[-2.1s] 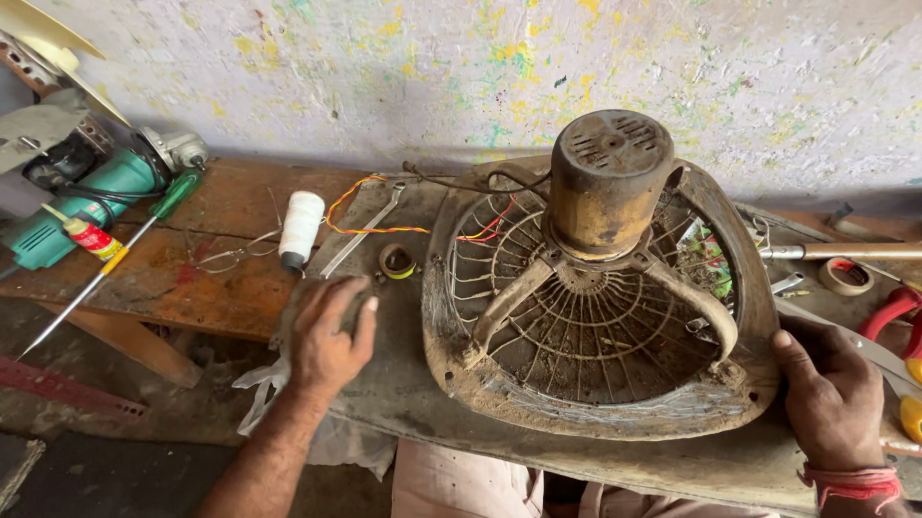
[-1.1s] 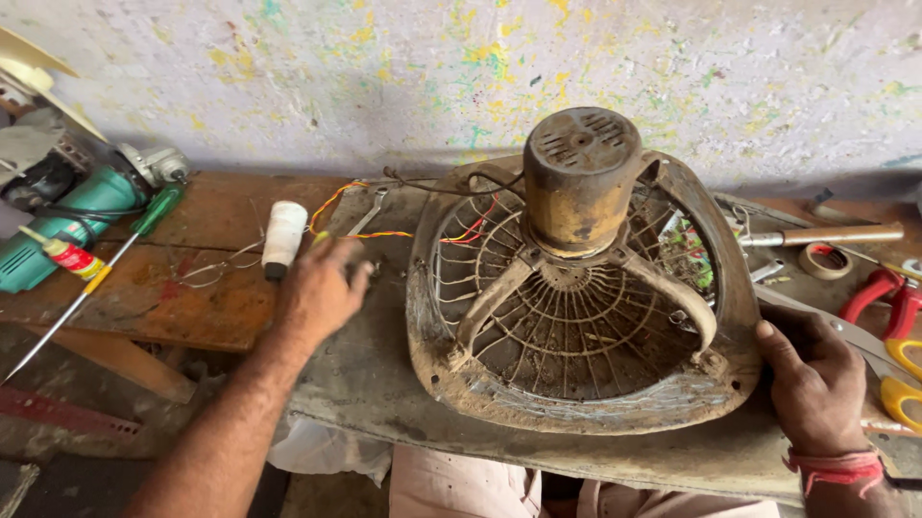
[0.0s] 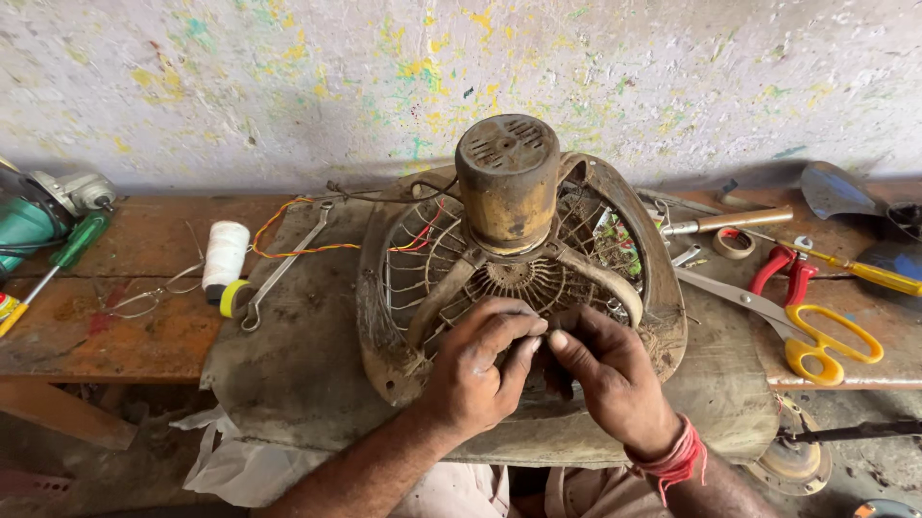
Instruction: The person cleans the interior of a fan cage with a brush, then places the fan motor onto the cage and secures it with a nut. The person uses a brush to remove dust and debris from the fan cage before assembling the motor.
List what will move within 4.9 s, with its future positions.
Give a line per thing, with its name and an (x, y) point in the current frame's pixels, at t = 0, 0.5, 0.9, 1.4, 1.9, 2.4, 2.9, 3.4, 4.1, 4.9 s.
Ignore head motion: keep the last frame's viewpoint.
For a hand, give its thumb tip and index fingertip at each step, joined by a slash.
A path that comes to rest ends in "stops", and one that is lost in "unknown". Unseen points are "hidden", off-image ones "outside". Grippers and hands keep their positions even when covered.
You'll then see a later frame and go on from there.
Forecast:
small metal bolt: (545, 334) (535, 337) (519, 343) (541, 320) hidden hidden hidden hidden hidden hidden
left hand: (538, 340)/(540, 321) (526, 331)/(525, 337) (516, 316)/(520, 360) (534, 313)/(534, 328) (524, 306)/(530, 318) (536, 315)/(541, 316) (541, 317)/(543, 318) (549, 277)/(550, 262) (548, 269)/(539, 256) (542, 268)/(535, 253)
right hand: (555, 334)/(546, 342) (544, 358)/(543, 345) (538, 360)/(533, 350) (549, 340)/(549, 326) (553, 321)/(562, 308) (539, 330)/(556, 309) (562, 317)/(564, 303) (590, 257)/(589, 249) (582, 269)/(584, 261) (582, 273)/(582, 259)

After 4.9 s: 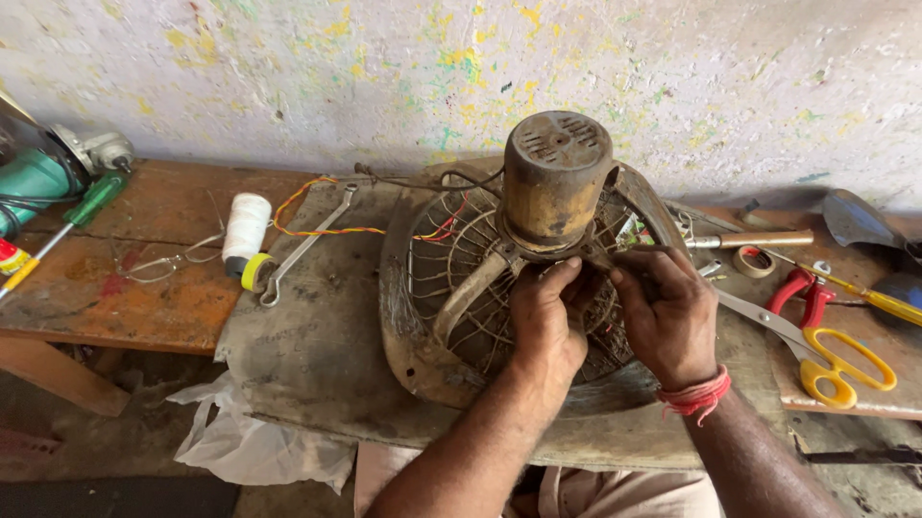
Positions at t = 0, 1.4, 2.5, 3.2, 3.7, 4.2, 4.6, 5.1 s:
left hand: (573, 262)/(565, 246) (558, 250)/(557, 238) stops
right hand: (617, 270)/(619, 257) (592, 250)/(588, 238) (590, 247)/(604, 238) (632, 249)/(620, 221) (622, 257)/(616, 227) (618, 254)/(611, 226) (629, 250)/(623, 233) (623, 246)/(615, 228)

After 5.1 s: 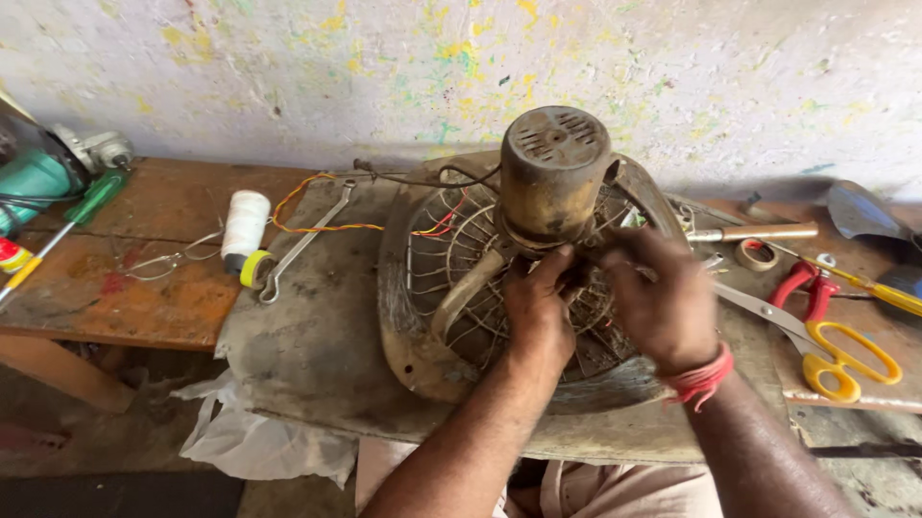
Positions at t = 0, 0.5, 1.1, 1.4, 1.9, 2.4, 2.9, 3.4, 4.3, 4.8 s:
small metal bolt: hidden hidden hidden hidden hidden hidden hidden (341, 275) (511, 343) (542, 349)
left hand: (567, 252)/(559, 234) (567, 252)/(558, 234) (567, 252)/(562, 237) (569, 253)/(564, 238) (562, 252)/(563, 239) (556, 252)/(562, 239) (560, 259)/(572, 249) (350, 280)/(335, 256) (494, 347)/(499, 333) (532, 353)/(532, 347)
right hand: (629, 247)/(621, 229) (624, 252)/(622, 228) (628, 248)/(628, 227) (622, 249)/(622, 237) (591, 246)/(612, 246) (590, 248)/(607, 241) (590, 243)/(608, 238) (745, 261)/(747, 264) (670, 316)/(668, 307) (549, 366)/(554, 354)

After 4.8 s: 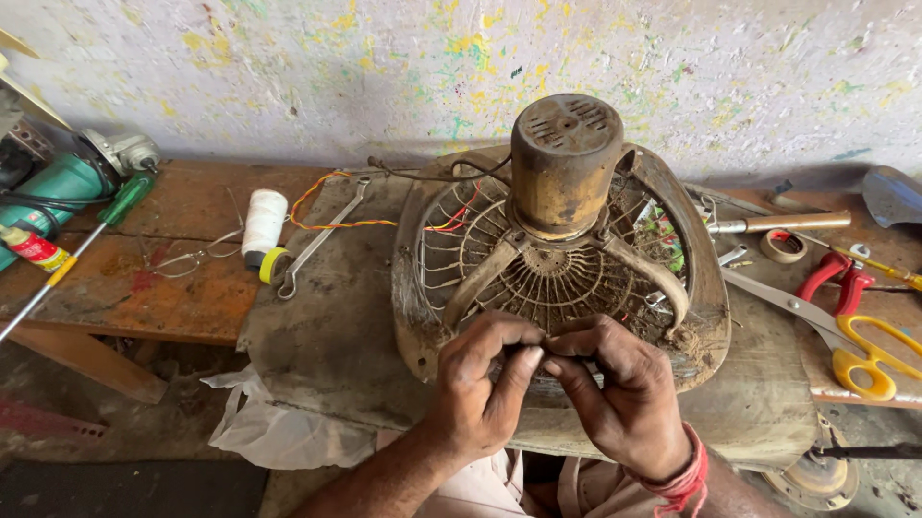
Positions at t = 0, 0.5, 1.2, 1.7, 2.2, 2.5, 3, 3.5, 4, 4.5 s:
small metal bolt: (545, 350) (536, 327) (537, 339) (536, 338) (523, 332) (477, 289) (449, 251) (502, 253) hidden hidden
left hand: (534, 353)/(534, 347) (510, 302)/(519, 317) (517, 343)/(518, 333) (526, 329)/(541, 354) (507, 308)/(521, 331) (456, 289)/(462, 284) (437, 243)/(444, 244) (501, 265)/(499, 259) (484, 253)/(501, 250) (469, 263)/(479, 257)
right hand: (552, 367)/(557, 354) (530, 378)/(539, 323) (573, 389)/(587, 321) (549, 371)/(550, 343) (545, 362)/(540, 336) (701, 287)/(709, 265) (736, 328)/(739, 314) (731, 320)/(742, 308) stops

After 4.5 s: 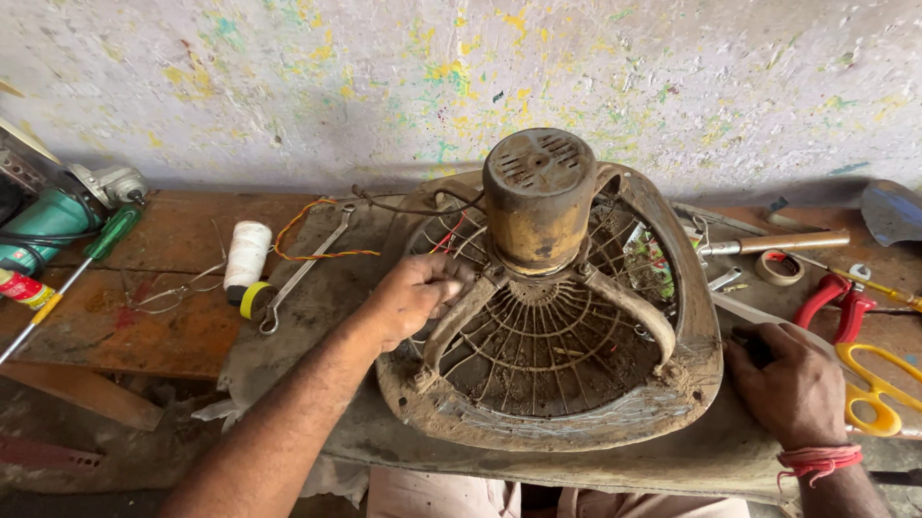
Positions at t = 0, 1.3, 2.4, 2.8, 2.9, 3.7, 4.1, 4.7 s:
left hand: (458, 290)/(468, 283) (484, 271)/(492, 273) (478, 274)/(496, 261) (488, 281)/(496, 243) (485, 282)/(494, 240) (476, 280)/(493, 240) (470, 284)/(488, 237) (462, 284)/(481, 227)
right hand: (726, 344)/(742, 332) (732, 339)/(748, 328) (742, 334)/(752, 332) (649, 331)/(653, 322) (559, 322)/(563, 314) (491, 294)/(497, 277) (482, 289)/(488, 270) (472, 297)/(489, 281)

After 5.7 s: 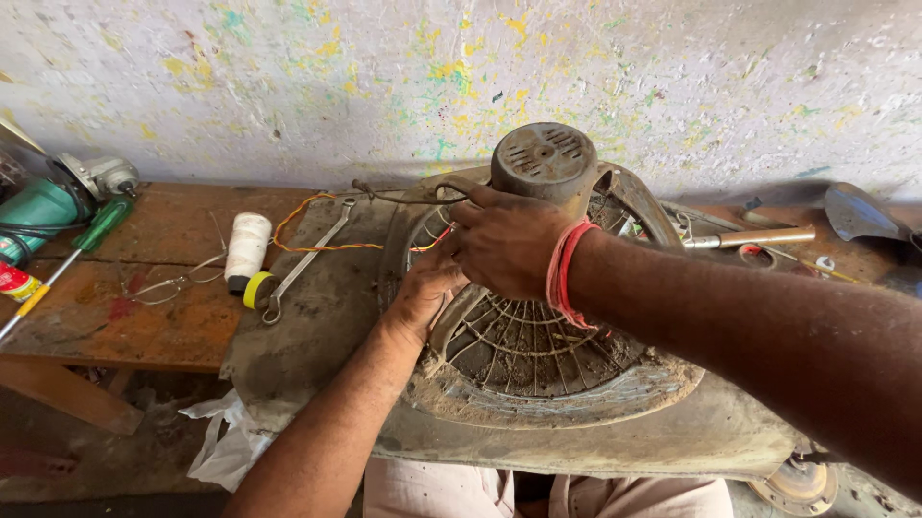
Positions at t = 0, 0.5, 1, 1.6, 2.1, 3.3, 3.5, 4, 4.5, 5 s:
left hand: (469, 265)/(483, 225) (468, 265)/(483, 228) (461, 258)/(480, 221) (485, 269)/(488, 247) (517, 264)/(494, 242) (510, 260)/(508, 250) (510, 265)/(494, 256) stops
right hand: (482, 275)/(498, 265) (478, 274)/(490, 262) (483, 276)/(480, 255) (534, 304)/(530, 289) (541, 314)/(547, 294) (538, 316)/(542, 291) (539, 315)/(544, 293) (538, 316)/(543, 293) (542, 318)/(546, 295) (541, 315)/(541, 289)

